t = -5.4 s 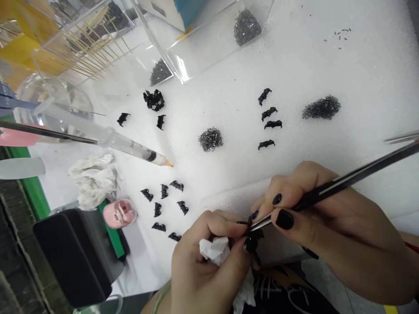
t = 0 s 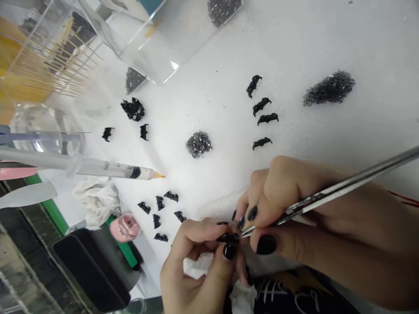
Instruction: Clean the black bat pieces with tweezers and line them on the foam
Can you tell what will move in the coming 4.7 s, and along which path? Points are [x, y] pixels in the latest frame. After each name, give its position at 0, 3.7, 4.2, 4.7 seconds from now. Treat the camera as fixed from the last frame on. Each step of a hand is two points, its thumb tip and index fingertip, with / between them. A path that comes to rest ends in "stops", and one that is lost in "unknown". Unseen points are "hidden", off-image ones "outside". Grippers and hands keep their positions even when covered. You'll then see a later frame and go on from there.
left hand: [243, 234]/[223, 234] [239, 239]/[222, 242] [235, 242]/[228, 242] [233, 239]/[228, 238]

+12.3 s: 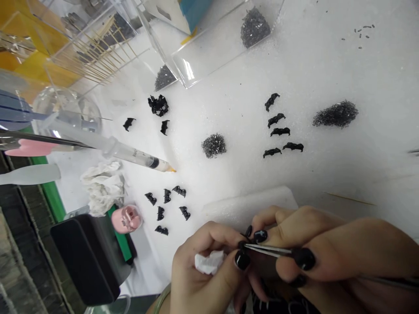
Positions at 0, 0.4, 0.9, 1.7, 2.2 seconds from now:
metal tweezers with yellow end: hidden [343, 253] hidden [346, 219] [344, 201]
black bat piece: [242, 247] [242, 247] [243, 248] [254, 250] [246, 251]
left hand: [240, 246]/[242, 249] [242, 245]/[244, 249] [242, 248]/[242, 250] [245, 248]/[246, 250] [241, 250]/[235, 258]

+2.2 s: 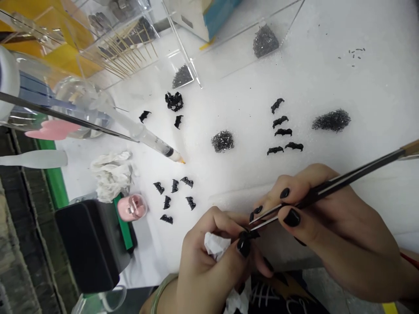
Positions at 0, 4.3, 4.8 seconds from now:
metal tweezers with yellow end: [337, 184] [260, 145] [292, 161]
right hand: [282, 207]/[294, 208] [242, 156]/[234, 146] unknown

